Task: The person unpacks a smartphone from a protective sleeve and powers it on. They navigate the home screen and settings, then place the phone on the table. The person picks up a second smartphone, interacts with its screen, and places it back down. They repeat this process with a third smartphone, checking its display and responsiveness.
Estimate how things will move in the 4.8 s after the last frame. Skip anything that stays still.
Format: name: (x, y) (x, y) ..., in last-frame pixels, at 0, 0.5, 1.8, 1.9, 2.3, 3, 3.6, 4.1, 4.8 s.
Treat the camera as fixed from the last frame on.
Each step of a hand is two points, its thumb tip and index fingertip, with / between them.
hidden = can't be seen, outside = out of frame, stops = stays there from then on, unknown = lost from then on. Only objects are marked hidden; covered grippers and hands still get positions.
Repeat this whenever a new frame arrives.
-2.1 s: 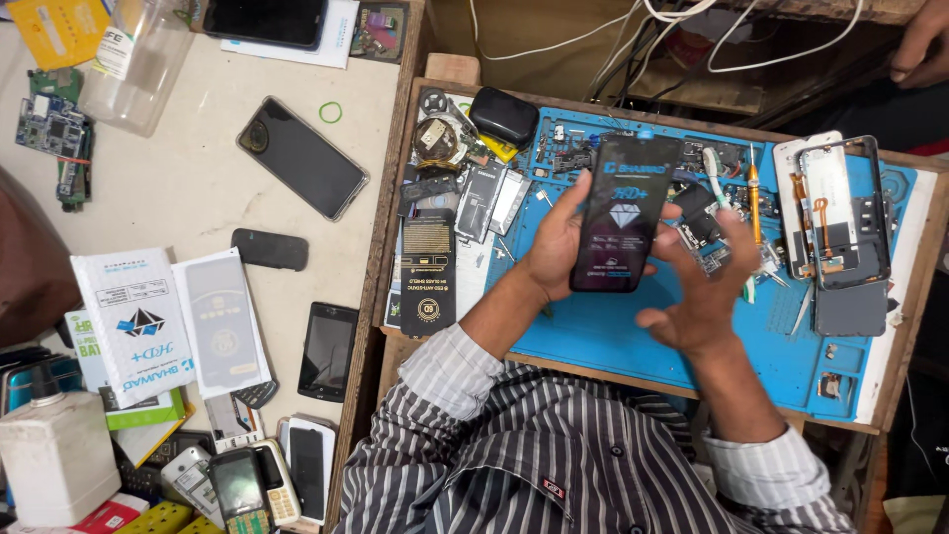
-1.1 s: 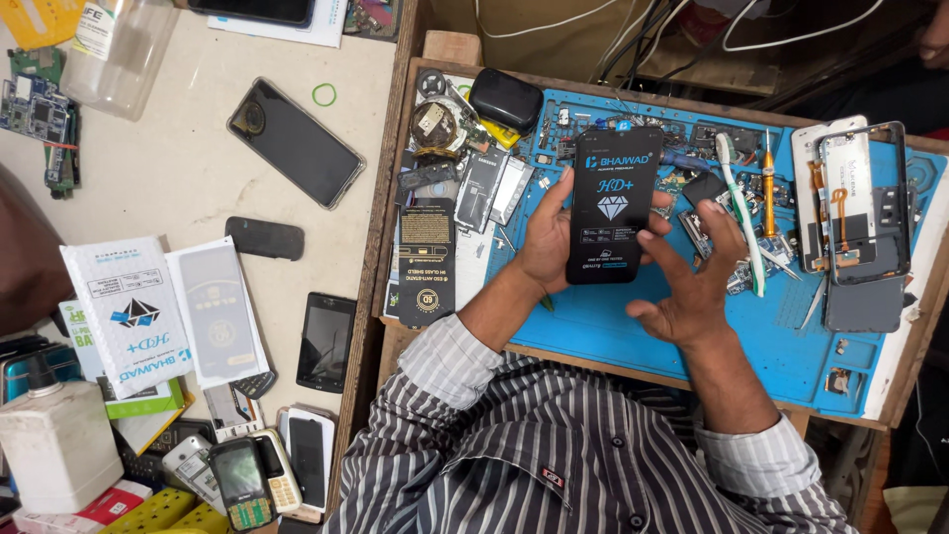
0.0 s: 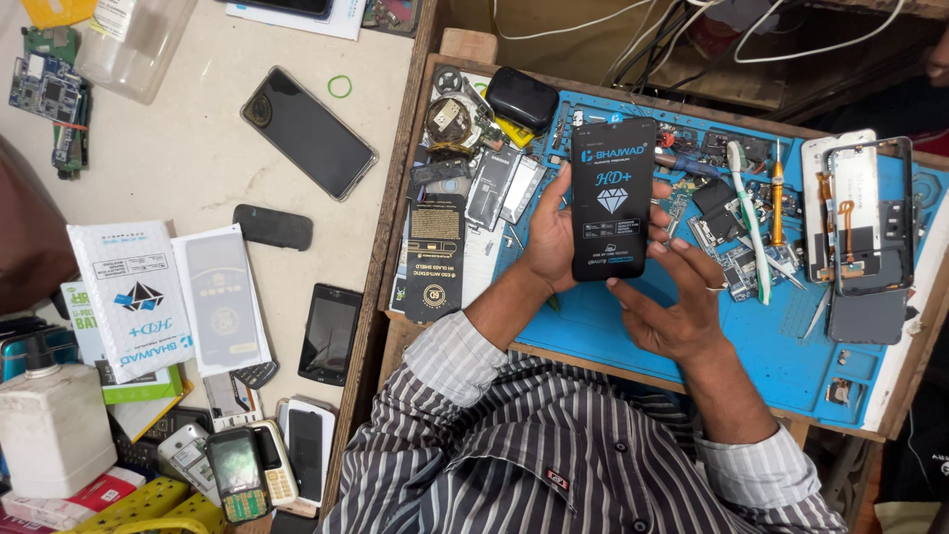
black smartphone with printed screen film: (611, 199) (616, 200) (633, 218) (633, 220) (630, 221) (621, 211) (618, 205) (622, 207) (610, 199)
left hand: (561, 161)/(658, 189) (567, 162)/(663, 184) (588, 179)/(665, 190) (591, 180)/(667, 191) (586, 175)/(668, 194) (571, 172)/(653, 175) (569, 166)/(656, 170) (573, 166)/(654, 167) (563, 159)/(646, 161)
right hand: (625, 287)/(610, 283) (633, 281)/(632, 261) (604, 283)/(640, 195) (598, 280)/(633, 193) (635, 284)/(688, 196) (606, 287)/(656, 215) (557, 307)/(596, 232) (593, 270)/(643, 204) (606, 289)/(642, 241)

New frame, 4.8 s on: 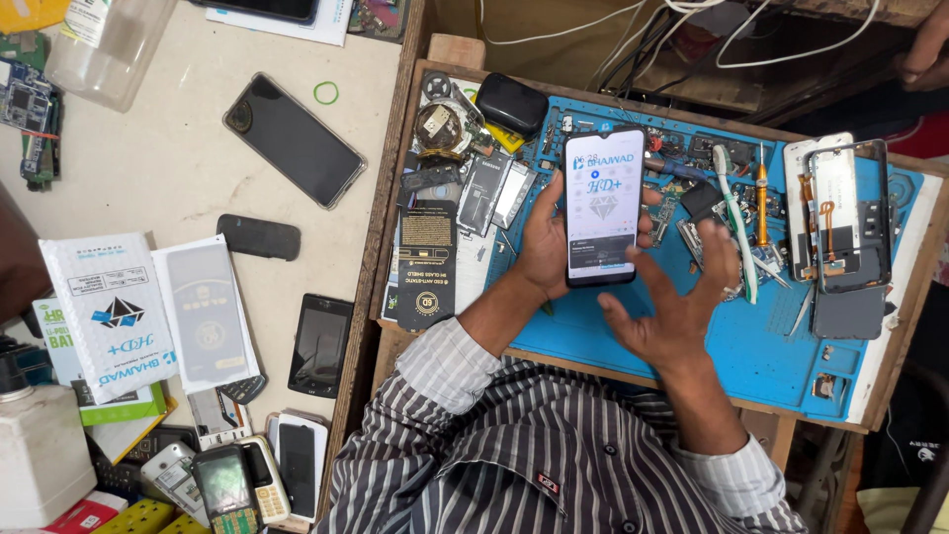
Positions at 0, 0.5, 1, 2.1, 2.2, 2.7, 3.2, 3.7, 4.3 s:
black smartphone with printed screen film: (602, 208) (605, 204) (611, 212) (616, 211) (616, 214) (628, 221) (606, 206) (562, 188) (582, 204)
left hand: (556, 169)/(637, 170) (554, 167)/(644, 175) (564, 171)/(647, 180) (572, 170)/(657, 198) (571, 173)/(655, 190) (584, 177)/(668, 210) (558, 177)/(639, 178) (506, 171)/(599, 153) (528, 173)/(625, 184)
right hand: (599, 297)/(634, 249) (589, 318)/(612, 274) (621, 307)/(679, 237) (636, 291)/(648, 304) (630, 293)/(634, 297) (660, 307)/(703, 231) (678, 337)/(675, 248) (807, 319)/(662, 246) (657, 273)/(679, 176)

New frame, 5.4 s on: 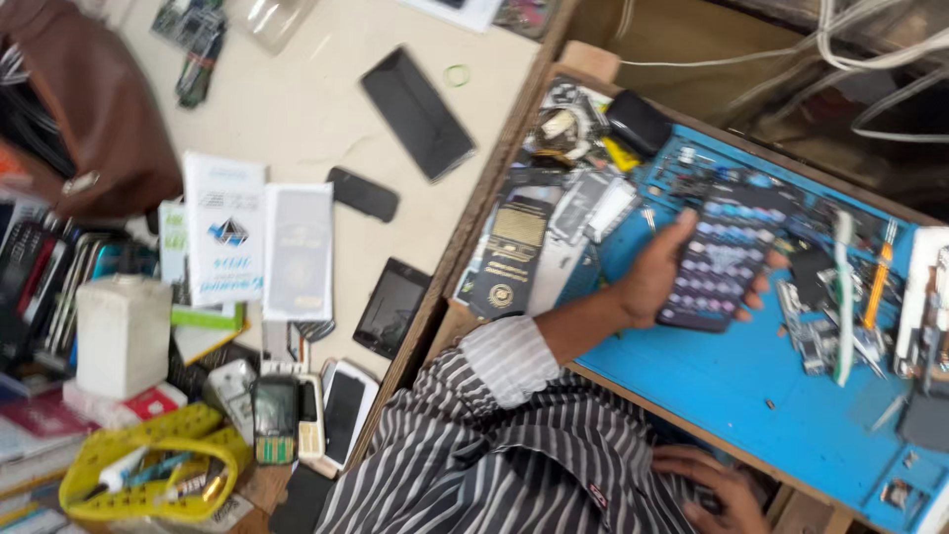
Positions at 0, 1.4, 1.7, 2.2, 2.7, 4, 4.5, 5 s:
black smartphone with printed screen film: (719, 266) (709, 234) (715, 235) (719, 236) (745, 284) (725, 307) (742, 317) (738, 315)
smartphone in a clear case: (417, 113) (417, 113) (417, 113) (417, 113) (417, 113) (389, 129) (376, 135) (376, 135)
left hand: (684, 204)/(759, 236) (663, 190)/(756, 217) (671, 188)/(766, 234) (675, 189)/(768, 234) (711, 231)/(773, 260) (418, 128)/(318, 44) (396, 181)/(347, 181) (410, 188)/(356, 175)
right hand: (678, 495)/(655, 460) (708, 332)/(700, 316) (727, 319)/(719, 299) (697, 334)/(687, 322) (768, 322)/(753, 275) (761, 328)/(744, 296) (786, 347)/(748, 303) (788, 346)/(742, 302)

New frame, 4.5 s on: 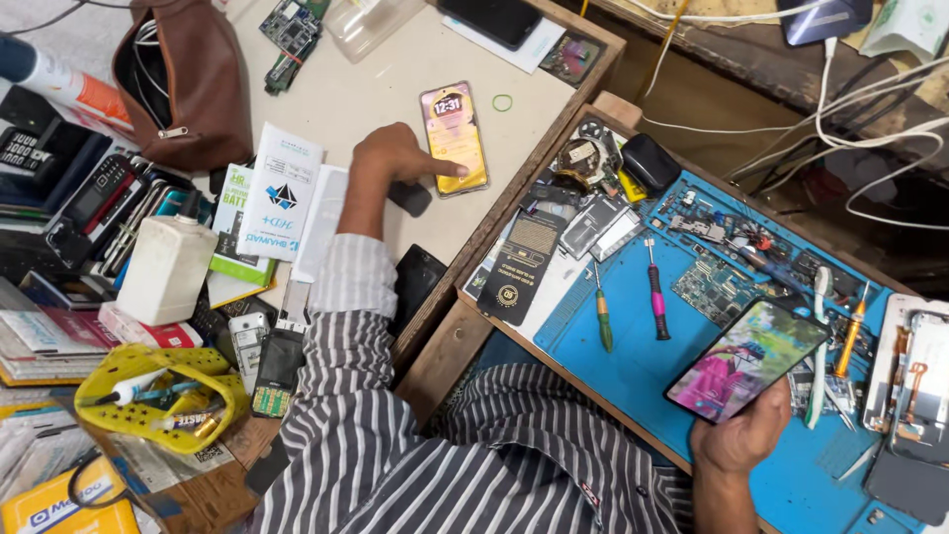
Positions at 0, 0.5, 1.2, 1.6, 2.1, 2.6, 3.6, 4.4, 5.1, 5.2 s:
left hand: (455, 182)/(411, 175) (466, 191)/(420, 171) (444, 190)/(418, 158) (414, 216)/(440, 183) (432, 202)/(434, 154) (460, 194)/(428, 122) (485, 225)/(470, 161) (475, 203)/(450, 128) (459, 173)/(428, 110) (460, 174)/(430, 112)

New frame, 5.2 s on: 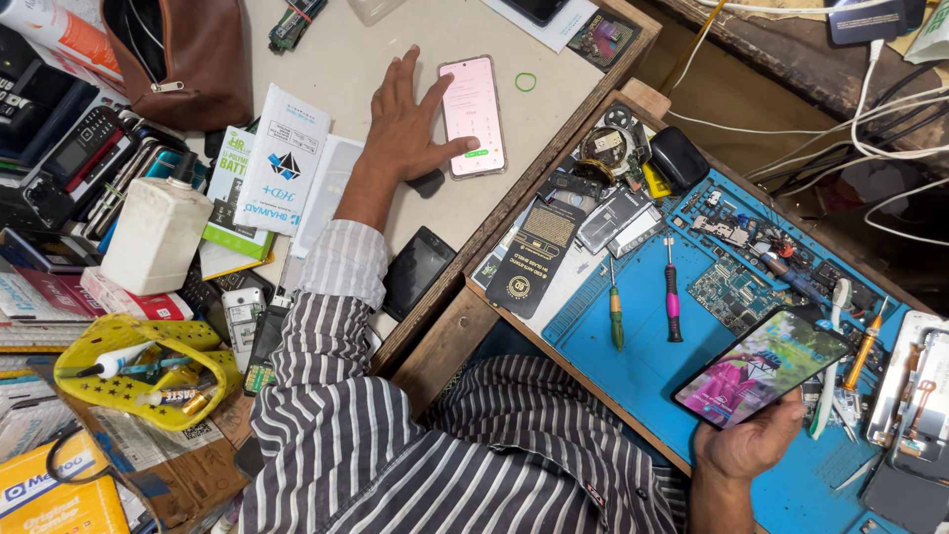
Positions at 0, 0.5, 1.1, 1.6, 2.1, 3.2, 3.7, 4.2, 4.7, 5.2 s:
black smartphone with printed screen film: (761, 368) (762, 367) (764, 369) (767, 368) (767, 369) (777, 338) (769, 324) (763, 297) (761, 312) (754, 293)
left hand: (477, 150)/(447, 81) (480, 208)/(472, 131) (488, 224)/(485, 144) (496, 227)/(495, 155) (502, 230)/(503, 152) (748, 268)/(827, 331) (757, 254)/(824, 330) (737, 238)/(812, 303) (749, 250)/(813, 321) (726, 236)/(806, 295)
right hand: (806, 406)/(771, 358) (811, 408)/(762, 368) (808, 412)/(765, 369) (813, 411)/(770, 365) (813, 408)/(763, 366) (832, 375)/(790, 335) (753, 376)/(819, 338) (706, 394)/(743, 366) (854, 385)/(930, 335) (708, 381)/(706, 369)

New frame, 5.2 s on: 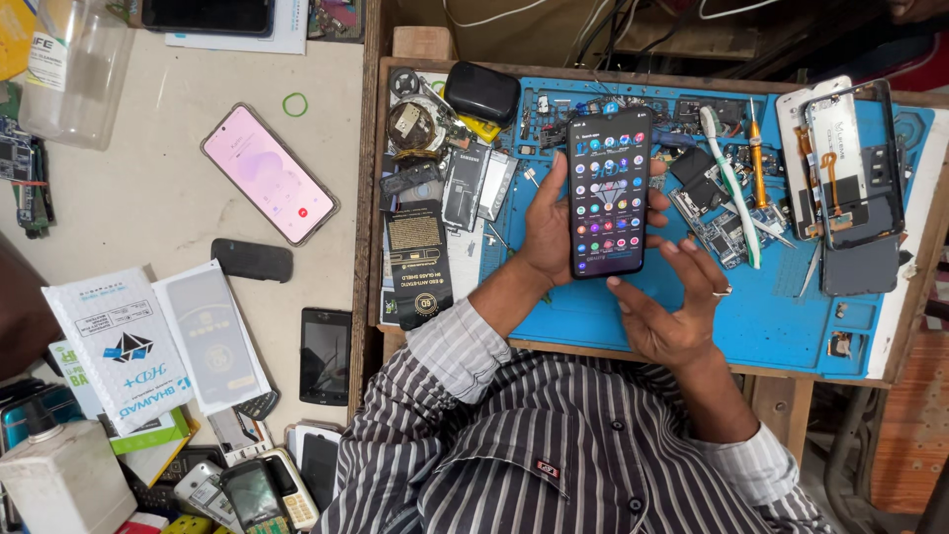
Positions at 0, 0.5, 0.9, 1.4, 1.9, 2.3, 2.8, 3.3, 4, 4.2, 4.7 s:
black smartphone with printed screen film: (609, 191) (608, 191) (607, 190) (614, 195) (619, 209) (617, 206) (617, 203) (625, 203) (616, 199) (615, 200) (606, 197)
left hand: (553, 151)/(654, 166) (553, 152)/(653, 167) (549, 150)/(648, 161) (559, 152)/(655, 167) (573, 157)/(664, 184) (568, 159)/(653, 165) (567, 153)/(662, 174) (579, 151)/(663, 176) (562, 155)/(664, 164) (560, 152)/(661, 165) (551, 154)/(654, 161)
right hand: (621, 289)/(612, 282) (641, 273)/(639, 253) (613, 286)/(599, 279) (615, 283)/(625, 258) (673, 258)/(715, 168) (623, 276)/(648, 199) (667, 231)/(663, 239) (584, 292)/(604, 198) (666, 259)/(663, 261) (654, 242)/(648, 231) (666, 249)/(665, 250)

